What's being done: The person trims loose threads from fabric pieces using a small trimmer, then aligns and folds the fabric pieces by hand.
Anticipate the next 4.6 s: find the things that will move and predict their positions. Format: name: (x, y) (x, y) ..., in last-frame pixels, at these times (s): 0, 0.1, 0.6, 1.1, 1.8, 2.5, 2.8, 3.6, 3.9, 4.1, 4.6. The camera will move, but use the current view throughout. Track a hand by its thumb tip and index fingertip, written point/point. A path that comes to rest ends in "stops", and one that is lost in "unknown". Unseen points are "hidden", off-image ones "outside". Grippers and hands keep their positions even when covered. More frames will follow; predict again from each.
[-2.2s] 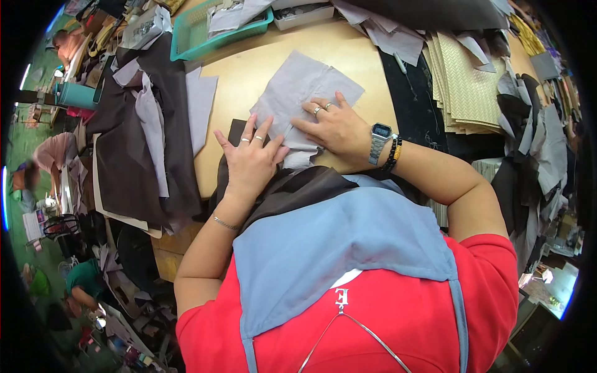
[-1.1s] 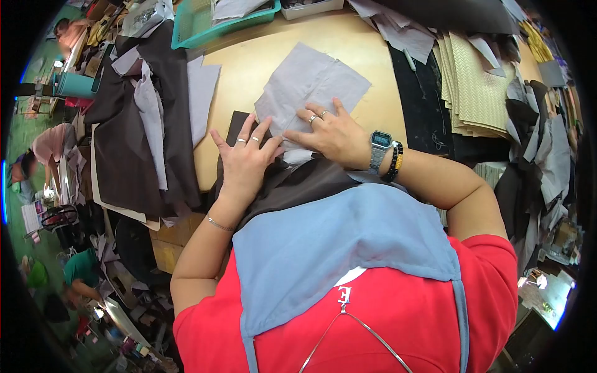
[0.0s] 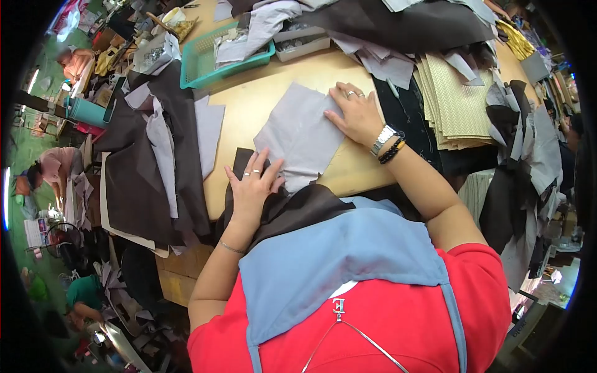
dark brown fabric piece with gray lining: (289, 179) (288, 180) (290, 183) (224, 115) (251, 115) (242, 98) (262, 103) (271, 106) (266, 111) (260, 111) (250, 117)
left hand: (282, 178)/(276, 156) (281, 175)/(265, 145) (279, 161)/(268, 144) (88, 53)/(113, 43) (263, 187)/(251, 162) (267, 84)/(274, 90) (321, 111)/(323, 99) (328, 109)/(329, 96) (329, 127)/(333, 97) (311, 122)/(302, 95) (267, 113)/(288, 105)
right hand: (327, 115)/(328, 93) (317, 124)/(313, 102) outside (308, 172)/(312, 94) (344, 137)/(348, 137) (325, 123)/(330, 85) (350, 87)/(342, 90) (371, 95)/(359, 85) (363, 118)/(356, 107) (352, 162)/(347, 156) (312, 180)/(304, 161)

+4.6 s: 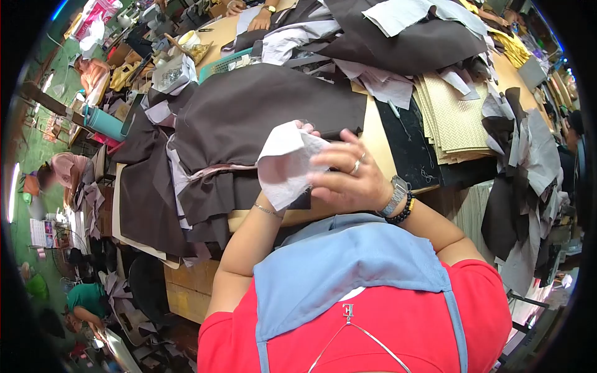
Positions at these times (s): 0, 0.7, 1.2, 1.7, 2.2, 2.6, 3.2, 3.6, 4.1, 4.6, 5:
dark brown fabric piece with gray lining: (266, 135) (350, 114) (558, 153) (519, 152) stops
dark brown fabric piece with gray lining: (151, 198) (151, 198) (151, 198) (151, 198) (190, 172) (271, 151) (278, 144) (250, 138) (273, 158) (300, 161) (284, 165)
left hand: (280, 134)/(298, 126) (349, 169)/(350, 157) (341, 180)/(344, 168) (299, 160)/(292, 144) (253, 138)/(246, 134) (266, 159)/(249, 140) (293, 203)/(290, 164) (242, 172)/(238, 159) (248, 115)/(235, 104) (260, 149)/(260, 147) (194, 132)/(193, 131)
right hand: (320, 194)/(313, 175) (410, 87)/(391, 80) (547, 170)/(549, 165) (445, 134)/(440, 107) (323, 183)/(319, 157) (352, 135)/(347, 124) (372, 140)/(371, 123) (360, 139)/(346, 137) (374, 138)/(354, 136) (339, 161)/(343, 133) (342, 176)/(342, 150)

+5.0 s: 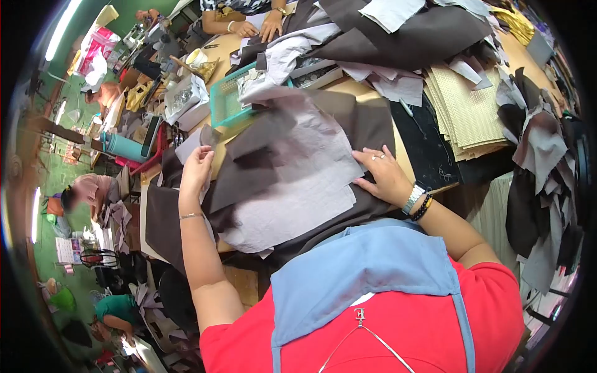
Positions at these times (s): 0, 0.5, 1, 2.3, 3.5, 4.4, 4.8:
dark brown fabric piece with gray lining: (298, 177) (296, 175) (293, 174) (288, 173) (296, 189) (322, 196) (319, 183)
left hand: (210, 150)/(210, 149) (328, 167)/(311, 145) (344, 164)/(333, 159) (224, 136)/(224, 119) (273, 147)/(264, 130) (310, 141)/(309, 139) (307, 138)/(299, 136)
right hand: (358, 183)/(356, 156) (362, 215)/(370, 205) (346, 208)/(350, 202) (246, 102)/(237, 108) (342, 119)/(338, 102) (356, 176)/(349, 158) (359, 174)/(360, 157)

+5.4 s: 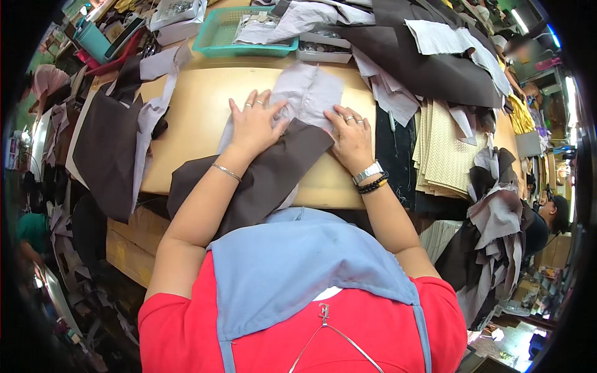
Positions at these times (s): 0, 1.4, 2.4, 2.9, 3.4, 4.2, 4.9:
dark brown fabric piece with gray lining: (280, 154) (280, 167) (279, 168) (296, 149) (300, 146) (281, 162) (278, 167)
small gray pen-shaped thread trimmer: (392, 122) (392, 122) (392, 122) (345, 150) (342, 135) (354, 130) (336, 138)
left hand: (279, 121)/(282, 103) (298, 149)/(288, 118) (302, 148)/(298, 124) (309, 134)/(303, 130) (308, 144)/(299, 121) (305, 163)/(295, 112) (291, 165)/(286, 146)
right hand: (324, 130)/(329, 113) (307, 156)/(312, 150) (395, 143)/(399, 143) (341, 138)/(341, 132) (333, 130)/(350, 111) (332, 115)/(328, 102) (312, 140)/(312, 137)

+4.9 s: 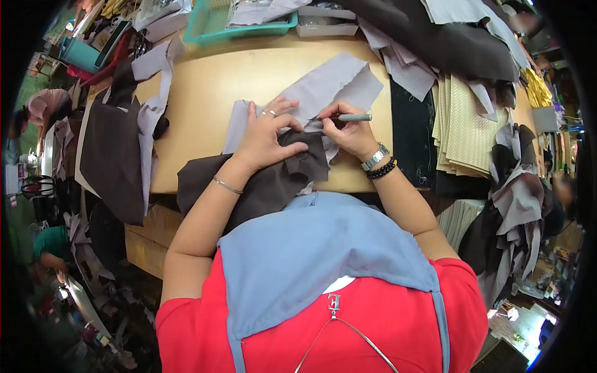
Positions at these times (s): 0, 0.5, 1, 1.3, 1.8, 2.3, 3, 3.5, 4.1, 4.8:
dark brown fabric piece with gray lining: (289, 154) (289, 157) (289, 158) (288, 157) hidden hidden (289, 155) (298, 142) hidden hidden
small gray pen-shaped thread trimmer: (350, 117) (347, 122) (342, 125) (340, 115) (344, 110) (352, 106) (349, 108) (382, 98) (374, 83) (364, 75)
right hand: (323, 121)/(323, 118) (321, 126)/(321, 121) (318, 133)/(316, 128) (317, 126)/(315, 124) (319, 122)/(317, 121) (324, 117)/(324, 114) (322, 121)/(323, 119) (354, 96)/(355, 94) (350, 86)/(350, 85) (343, 83)/(343, 82)

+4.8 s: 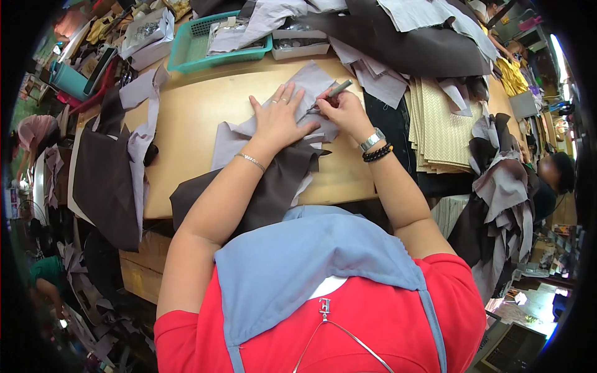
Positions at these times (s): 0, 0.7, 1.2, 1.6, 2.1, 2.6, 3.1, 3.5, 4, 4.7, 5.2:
dark brown fabric piece with gray lining: hidden (282, 159) (281, 158) (281, 157) (280, 157) (280, 157) (276, 163) (276, 168) stops
small gray pen-shaped thread trimmer: (338, 90) (340, 96) (343, 95) (336, 96) (339, 96) (335, 97) (326, 102) (323, 103) (333, 103) (324, 108) (330, 108)
right hand: (318, 101)/(318, 100) (322, 103)/(320, 105) (321, 102)/(320, 102) (314, 107)/(314, 105) (316, 106)/(315, 106) (312, 109)/(310, 108) (304, 113)/(305, 112) (304, 119)/(304, 118) (307, 113)/(311, 111) (301, 121)/(303, 119) (305, 120)/(307, 119)

